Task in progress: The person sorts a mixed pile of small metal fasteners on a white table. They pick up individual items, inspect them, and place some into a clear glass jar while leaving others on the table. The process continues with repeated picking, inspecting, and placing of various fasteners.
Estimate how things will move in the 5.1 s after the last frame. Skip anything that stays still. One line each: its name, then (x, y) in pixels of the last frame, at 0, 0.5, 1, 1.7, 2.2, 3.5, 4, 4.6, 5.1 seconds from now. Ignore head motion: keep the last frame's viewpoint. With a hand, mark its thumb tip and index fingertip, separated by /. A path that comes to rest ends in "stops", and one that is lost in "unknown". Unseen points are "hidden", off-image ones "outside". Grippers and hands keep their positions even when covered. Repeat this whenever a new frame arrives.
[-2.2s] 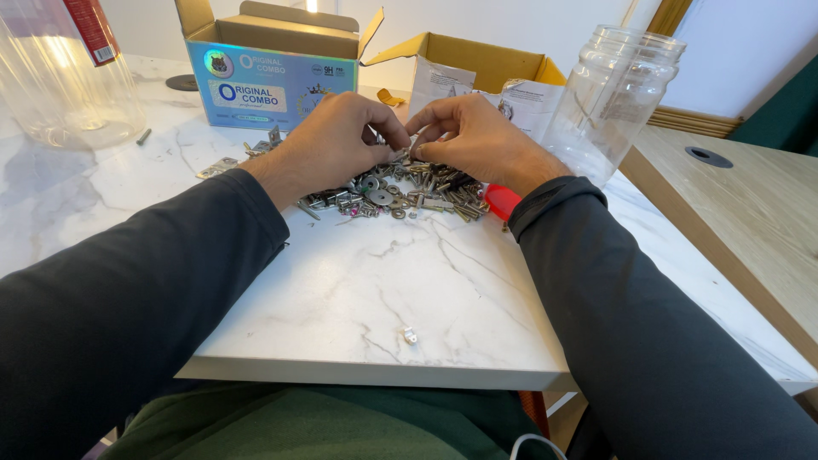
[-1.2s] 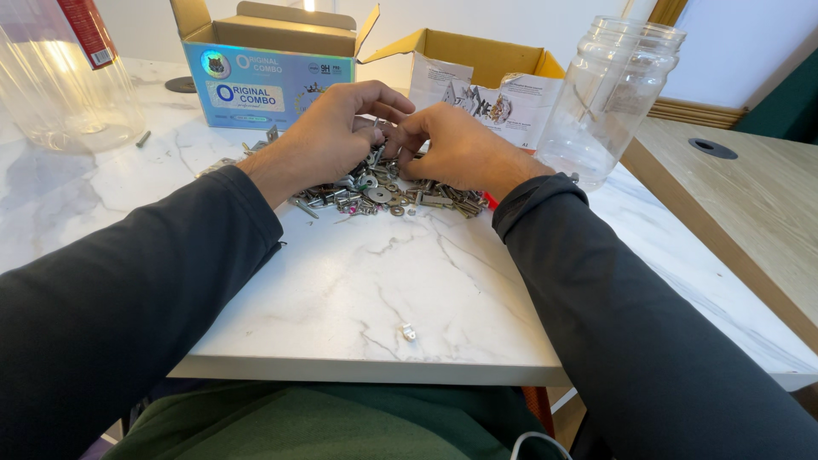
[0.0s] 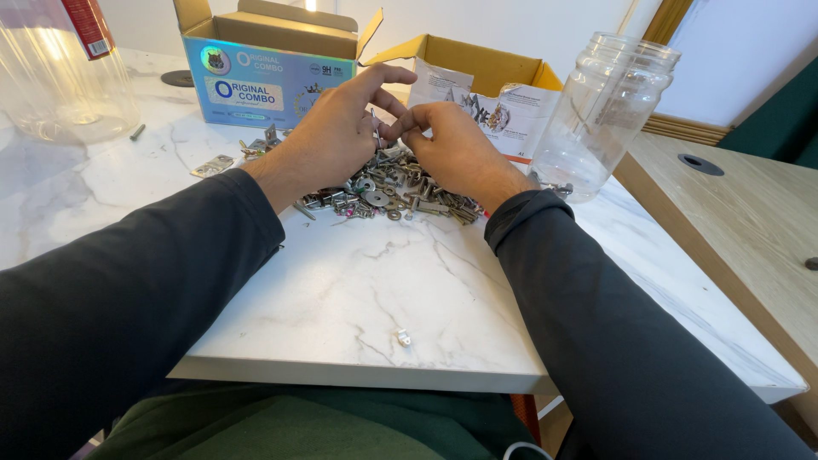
thin metal pin: hidden (403, 129) (397, 130) (387, 131) hidden (397, 116) (392, 117) (405, 104) (416, 93)
left hand: (367, 121)/(409, 79) (392, 129)/(402, 69) (379, 111)/(378, 62) (393, 150)/(414, 91) (387, 142)/(421, 97) (390, 114)/(401, 93) (396, 128)/(407, 87) (394, 119)/(398, 76) (404, 91)/(404, 80)
right hand: (405, 134)/(392, 143) (406, 111)/(389, 108) (386, 126)/(383, 105) (404, 142)/(400, 129) (408, 143)/(413, 135) (407, 122)/(403, 111) (402, 130)/(398, 114) (397, 132)/(399, 132) (414, 103)/(412, 109)

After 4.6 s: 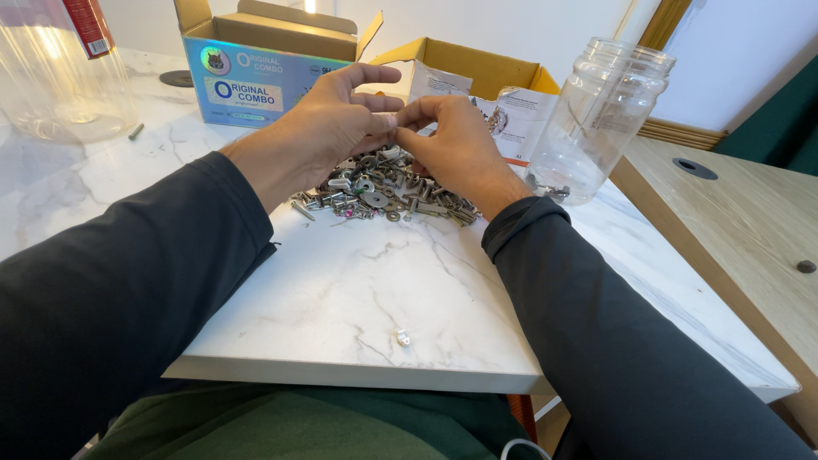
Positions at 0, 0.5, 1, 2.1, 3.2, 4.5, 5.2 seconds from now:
thin metal pin: (402, 106) (413, 94) (426, 68) (435, 66) (402, 32) hidden hidden
short white wire with copper end: hidden hidden (447, 122) (431, 123) (445, 126) (442, 134) (421, 55)
left hand: (391, 120)/(395, 78) (401, 93)/(402, 82) (420, 74)/(428, 56) (427, 73)/(433, 61) (381, 13)/(388, 14) (310, 2)/outside (413, 41)/(420, 23)
right hand: (394, 134)/(396, 134) (411, 105)/(409, 110) (435, 75)/(435, 71) (439, 68)/(435, 71) (460, 74)/(456, 67) (447, 82)/(444, 76) (469, 55)/(471, 45)

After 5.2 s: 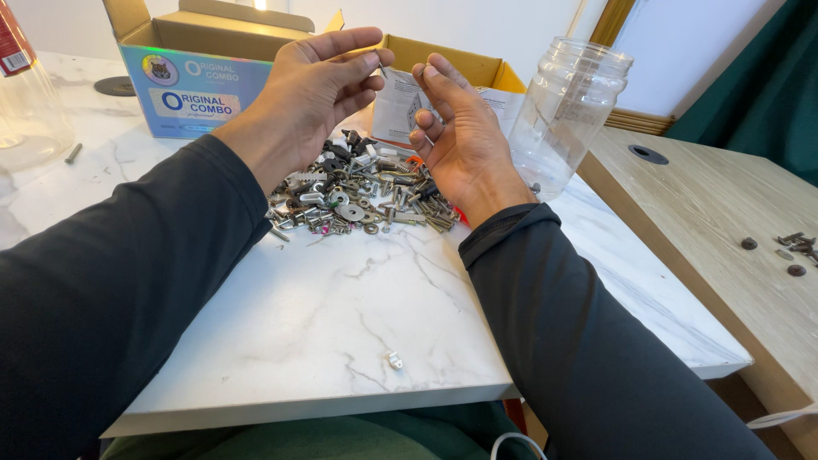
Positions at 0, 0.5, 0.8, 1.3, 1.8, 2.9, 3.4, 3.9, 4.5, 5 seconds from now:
small white plastic piece: hidden hidden hidden hidden (370, 150) (376, 127) (456, 52) hidden hidden hidden
black plastic wing knob with screw: hidden hidden hidden hidden hidden (361, 144) hidden hidden (372, 141) (364, 59)
right hand: (432, 71)/(433, 58) (419, 81)/(417, 70) (398, 113)/(395, 104) (371, 164)/(371, 155) (380, 161)/(379, 144) (385, 142)/(381, 135) (429, 92)/(451, 59) (418, 123)/(449, 74) (435, 105)/(440, 73) (378, 111)/(390, 91)

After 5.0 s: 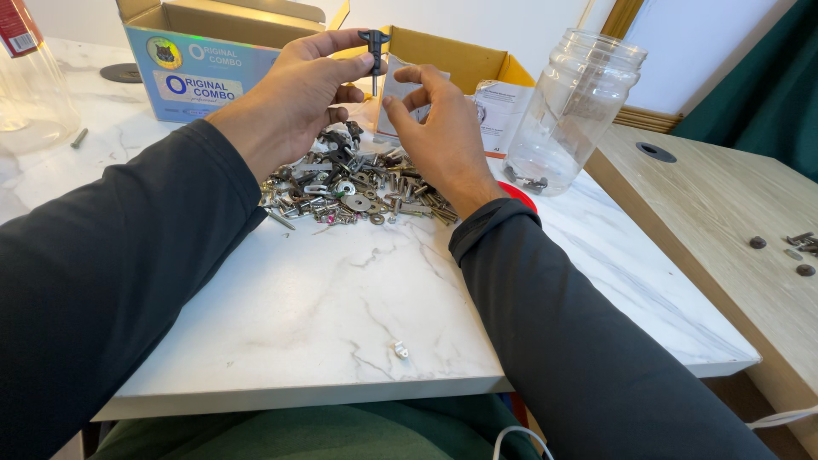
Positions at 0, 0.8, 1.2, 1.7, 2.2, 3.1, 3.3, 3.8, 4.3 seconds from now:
black plastic wing knob with screw: (374, 50) (392, 48) (370, 28) (360, 28) (458, 56) hidden hidden hidden hidden
left hand: (368, 62)/(375, 46) (390, 51)/(392, 40) (360, 23)/(358, 28) (351, 21)/(355, 31) (393, 131)/(395, 110) (361, 106)/(365, 94) (366, 181)/(359, 150) (359, 198)/(353, 166) (323, 145)/(317, 126)
right hand: (387, 102)/(399, 83) (395, 84)/(399, 96) (399, 84)/(402, 92) (386, 81)/(391, 74) (469, 62)/(471, 66) (403, 123)/(394, 117) (388, 134)/(392, 133) (386, 140)/(393, 139) (362, 171)/(375, 151)

